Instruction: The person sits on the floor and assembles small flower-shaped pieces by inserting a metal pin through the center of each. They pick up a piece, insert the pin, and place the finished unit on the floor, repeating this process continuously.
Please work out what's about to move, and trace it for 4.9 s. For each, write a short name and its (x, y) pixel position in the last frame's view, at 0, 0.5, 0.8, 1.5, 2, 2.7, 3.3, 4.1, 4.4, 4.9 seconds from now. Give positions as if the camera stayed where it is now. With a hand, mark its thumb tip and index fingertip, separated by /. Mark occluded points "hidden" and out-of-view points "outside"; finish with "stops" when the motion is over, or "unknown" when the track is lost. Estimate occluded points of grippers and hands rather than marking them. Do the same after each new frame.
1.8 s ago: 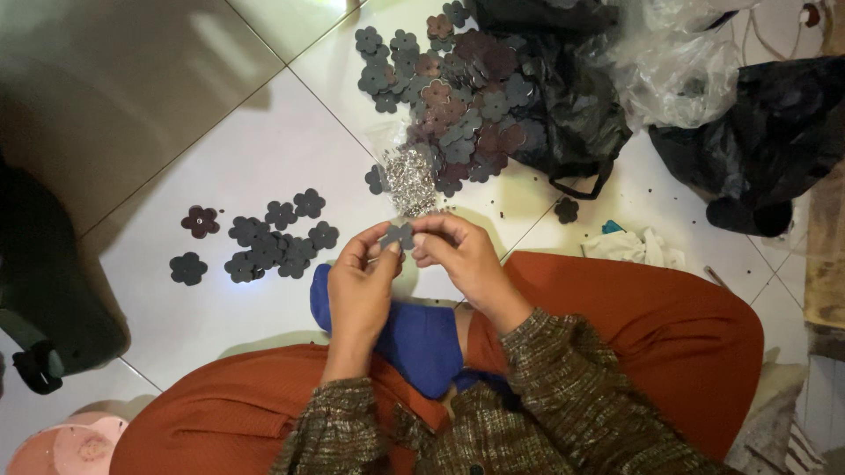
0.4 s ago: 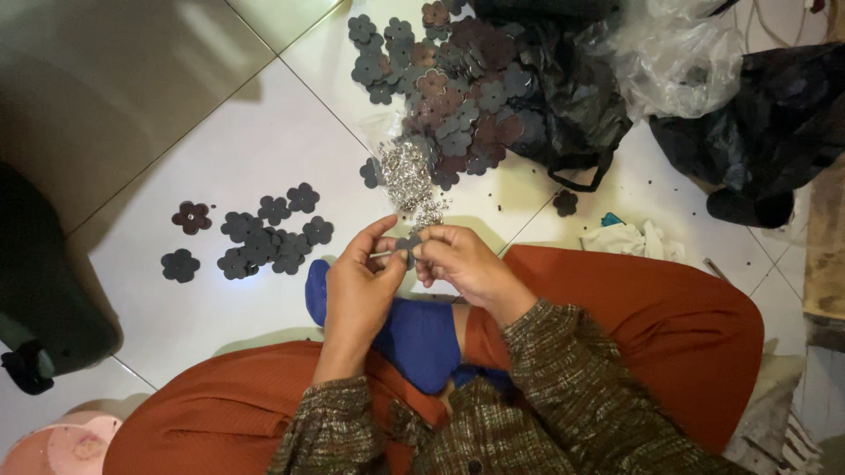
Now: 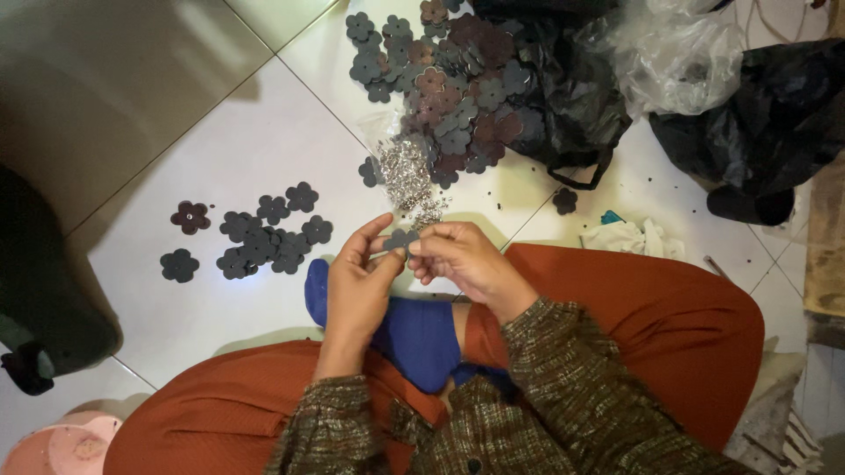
dark grey flower-shaped piece: (400, 241) (408, 244) (408, 243) (247, 253) hidden hidden hidden hidden hidden hidden
brown and grey flower-shaped piece: (565, 201) (565, 201) (565, 201) (565, 201) (567, 194) (432, 247) (381, 232) (383, 235) (390, 235) (396, 235)
left hand: (400, 250)/(388, 214) (404, 257)/(386, 203) (404, 255)/(383, 205) (267, 249)/(200, 230) (375, 237)/(352, 206) (421, 253)/(414, 252) (371, 230)/(360, 215) (377, 243)/(363, 212) (382, 242)/(370, 211) (392, 247)/(381, 210)
right hand: (418, 244)/(416, 252) (423, 249)/(420, 246) (415, 243)/(413, 246) (577, 198)/(585, 189) (556, 205)/(571, 189) (451, 231)/(436, 217) (438, 237)/(438, 232) (426, 232)/(427, 228) (405, 245)/(405, 238) (407, 244)/(408, 237)

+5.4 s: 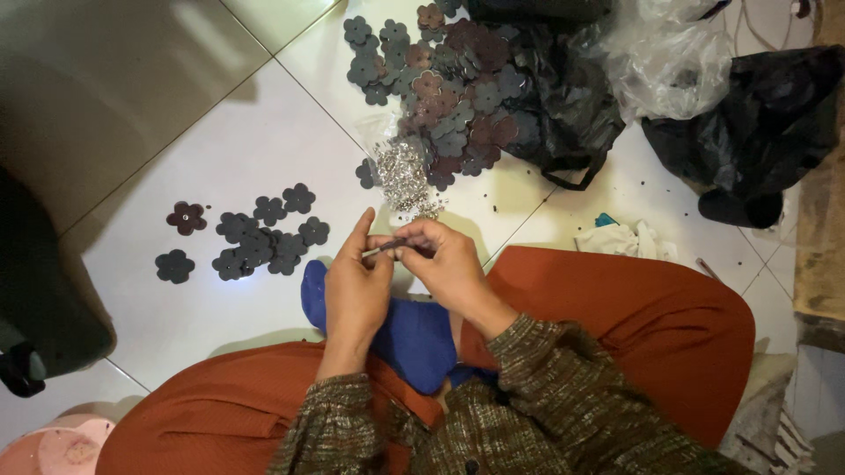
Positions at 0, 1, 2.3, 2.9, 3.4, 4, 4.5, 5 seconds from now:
brown and grey flower-shaped piece: (392, 244) (384, 232) (322, 225) hidden hidden hidden hidden hidden
grey and maroon flower-shaped piece: hidden hidden hidden (421, 209) (377, 236) (387, 244) (387, 241) (386, 234)
left hand: (385, 256)/(368, 209) (378, 240)/(350, 210) (318, 237)/(265, 205) (361, 227)/(322, 197) (371, 236)/(368, 228) (372, 247)/(368, 241) (374, 243)/(371, 231) (383, 243)/(357, 209)
right hand: (402, 251)/(399, 232) (413, 242)/(402, 201) (437, 174)/(443, 165) (426, 218)/(430, 224) (429, 239)/(428, 231) (418, 240)/(420, 233) (409, 243)/(406, 236) (416, 236)/(410, 225)

